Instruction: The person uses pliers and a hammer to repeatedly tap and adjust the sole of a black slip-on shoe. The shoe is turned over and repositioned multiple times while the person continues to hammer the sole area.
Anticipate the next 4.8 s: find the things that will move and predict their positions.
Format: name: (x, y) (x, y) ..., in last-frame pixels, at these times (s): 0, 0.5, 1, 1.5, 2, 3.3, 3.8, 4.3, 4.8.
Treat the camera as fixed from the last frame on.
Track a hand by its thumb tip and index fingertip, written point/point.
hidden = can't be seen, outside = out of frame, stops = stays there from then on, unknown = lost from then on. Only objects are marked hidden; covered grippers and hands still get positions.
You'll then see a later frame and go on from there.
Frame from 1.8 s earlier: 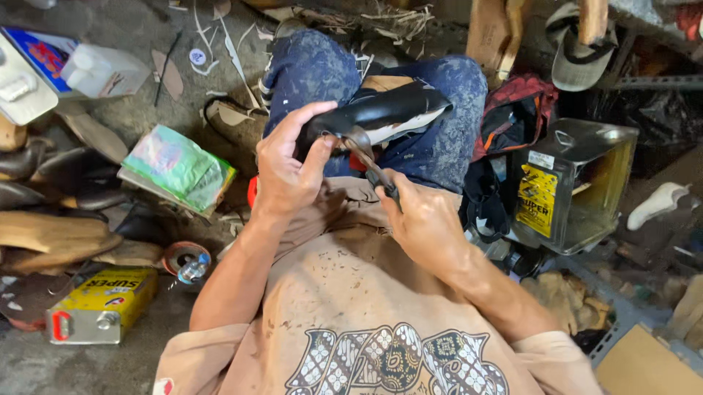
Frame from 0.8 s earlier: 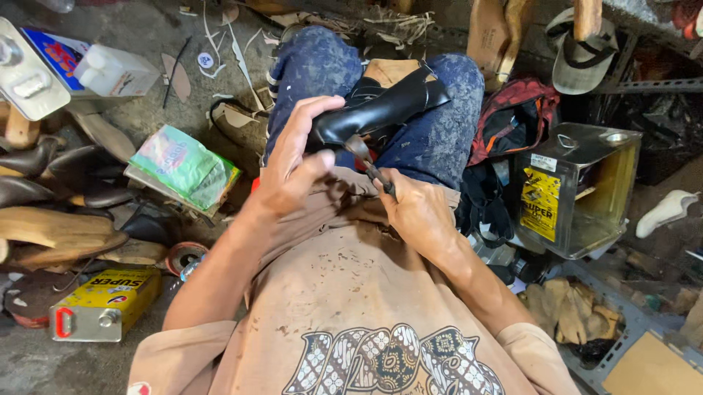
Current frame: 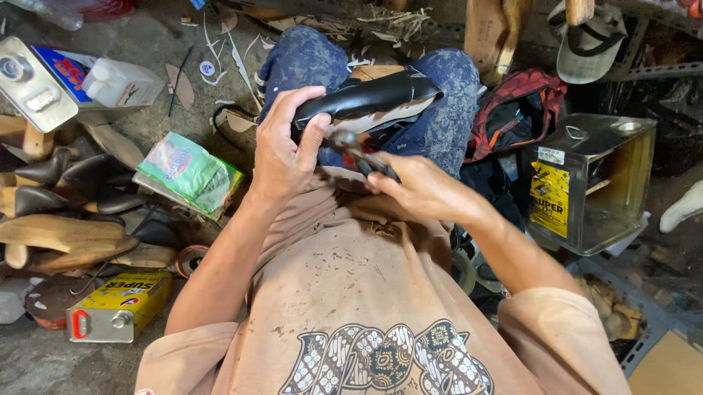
metal pliers with dark handles: (360, 156) (386, 156) (371, 167) (378, 160) (372, 150) (372, 171) (378, 149) (375, 139) (377, 152)
left hand: (323, 113)/(321, 87) (323, 117)/(321, 92) (327, 133)/(324, 107) (327, 141)/(325, 115) (321, 127)/(321, 102) (332, 119)/(325, 95) (334, 122)/(332, 96) (333, 115)/(323, 79) (335, 122)/(321, 83)
right hand: (372, 177)/(362, 174) (388, 173)/(384, 196) (388, 186)/(380, 161) (403, 183)/(397, 163) (386, 161)/(384, 155) (386, 188)/(390, 180) (411, 170)/(399, 147) (388, 155)/(394, 144) (381, 165)/(385, 162)

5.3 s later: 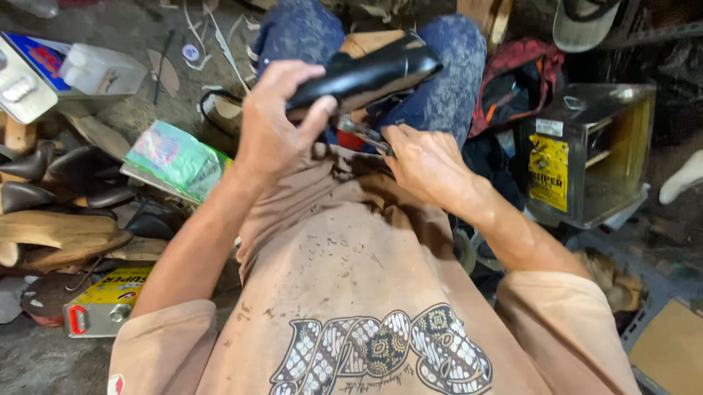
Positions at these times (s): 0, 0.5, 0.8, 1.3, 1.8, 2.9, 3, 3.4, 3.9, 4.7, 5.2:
black slip-on shoe on a wooden last: (368, 75) (374, 72) (372, 69) (372, 77) (377, 79) (364, 108) (367, 107) (359, 106) (351, 103) (340, 108) (346, 109)
metal pliers with dark handles: (366, 136) (372, 114) (363, 113) (367, 132) (365, 145) (428, 217) stops
cobbler's hammer with wooden handle: hidden hidden hidden hidden hidden outside outside (458, 106) (412, 111) (376, 103) (421, 97)
left hand: (328, 100)/(320, 70) (327, 80)/(318, 60) (325, 73)/(318, 58) (338, 94)/(327, 73) (338, 107)/(326, 81) (336, 87)/(324, 92) (340, 93)/(330, 82) (339, 113)/(337, 77) (330, 111)/(327, 76) (327, 112)/(323, 80) (329, 113)/(327, 76)
right hand: (388, 155)/(393, 142) (384, 130)/(391, 149) (372, 129)/(375, 116) (374, 147)/(388, 146) (370, 160)/(376, 172) outside outside (431, 111)/(421, 143) (394, 116)/(387, 102) (352, 105)/(357, 104) (401, 96)/(393, 92)

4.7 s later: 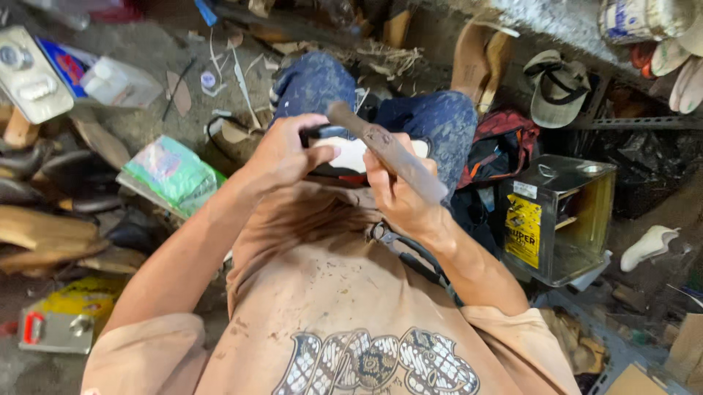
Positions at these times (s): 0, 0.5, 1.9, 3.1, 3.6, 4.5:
black slip-on shoe on a wooden last: (349, 151) (354, 153) (402, 134) (352, 133) stops
cobbler's hammer with wooden handle: (387, 154) (426, 153) (534, 192) hidden (579, 62) (579, 62)
left hand: (338, 154)/(337, 126) (339, 154)/(341, 123) (389, 159)/(389, 125) (320, 125)/(365, 117) (321, 114)/(366, 112) (315, 112)/(370, 107)
right hand: (365, 152)/(368, 151) (406, 150)/(400, 145) (492, 202)/(484, 195) unknown

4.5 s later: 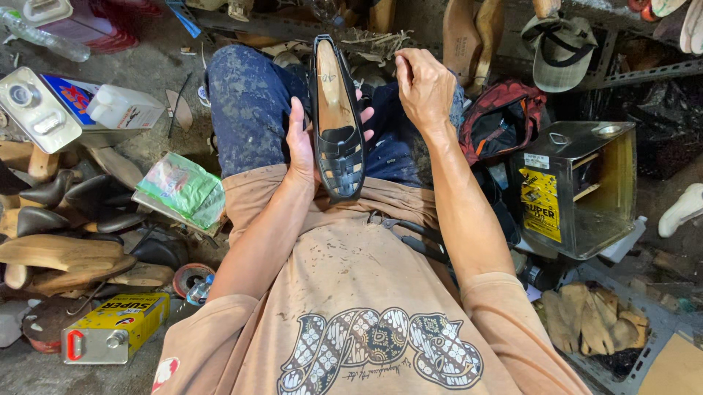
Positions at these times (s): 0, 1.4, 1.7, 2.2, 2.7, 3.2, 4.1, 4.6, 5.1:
black slip-on shoe on a wooden last: (336, 121) (333, 116) (333, 114) (334, 117) (358, 137) (365, 110) (399, 127) (378, 114) (388, 121)
metal pliers with dark handles: (411, 234) (411, 234) (411, 234) (411, 234) (409, 232) (434, 190) (443, 143) (551, 123) (445, 147)
left hand: (293, 102)/(350, 89) (295, 97)/(347, 88) (295, 96)/(347, 89) (295, 97)/(346, 86) (326, 130)/(379, 147) (375, 78)/(338, 68) (389, 110)/(386, 113) (383, 120)/(379, 71) (396, 133)/(404, 83)
right hand: (401, 58)/(398, 55) (401, 55)/(398, 53) (401, 54)/(398, 52) (432, 84)/(424, 80) (416, 239)/(421, 230) (425, 208)/(426, 222) (457, 164)/(428, 177) (545, 165)/(532, 184) (452, 168)/(422, 161)

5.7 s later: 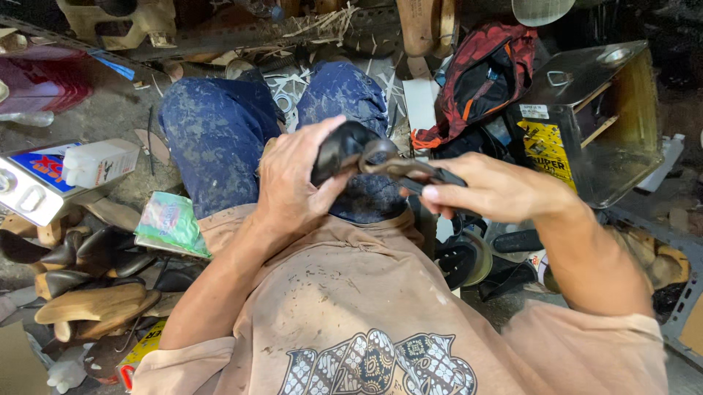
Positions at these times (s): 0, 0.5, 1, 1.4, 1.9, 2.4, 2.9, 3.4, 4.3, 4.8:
black slip-on shoe on a wooden last: (330, 154) (331, 163) (327, 159) (335, 169) (324, 163) (327, 169) (314, 150) (316, 133) (314, 147) (317, 148)
metal pliers with dark handles: (404, 170) (405, 188) (386, 187) (404, 200) (387, 189) (403, 202) (371, 179) (361, 164) (367, 173) (375, 180)
left hand: (350, 169)/(339, 119) (348, 177)/(348, 130) (347, 171)/(345, 122) (355, 177)/(363, 136) (348, 173)/(353, 126) (358, 179)/(368, 135) (332, 167)/(346, 111) (327, 155)/(338, 97) (343, 177)/(339, 112) (344, 142)/(344, 114)
right hand: (422, 190)/(430, 214) (420, 214)/(407, 229) (397, 203)/(384, 198) (421, 231)/(406, 207) (399, 206)/(384, 191) (427, 230)/(413, 212) (388, 207)/(383, 189) (375, 190)/(373, 175) (375, 186)/(373, 178) (385, 191)/(380, 194)

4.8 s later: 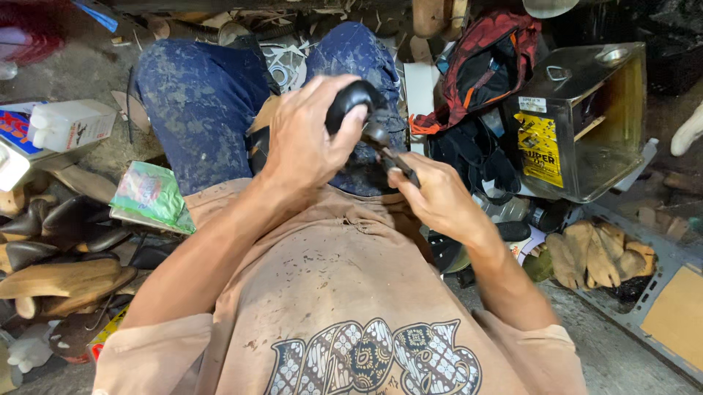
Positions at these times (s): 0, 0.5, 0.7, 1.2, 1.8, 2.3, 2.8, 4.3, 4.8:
black slip-on shoe on a wooden last: (332, 118) (324, 128) (321, 127) (331, 115) (336, 123) (350, 124) (338, 127) (352, 129) (347, 153)
metal pliers with dark handles: (391, 156) (390, 125) (376, 103) (420, 134) (403, 145) (407, 145) (401, 144) (398, 157) (395, 180)
left hand: (362, 113)/(363, 84) (356, 92)/(353, 94) (348, 110)/(355, 91) (348, 131)/(353, 77) (344, 134)/(358, 94) (355, 134)/(366, 95) (351, 132)/(361, 98) (359, 129)/(371, 99) (374, 155)/(376, 124)
right hand: (395, 170)/(389, 173) (396, 164)/(408, 114) (397, 153)/(404, 116) (402, 159)/(403, 152) (415, 160)/(405, 174) (432, 167)/(426, 164) (416, 158)/(408, 145) (405, 170)/(402, 158) (406, 195)/(409, 187)

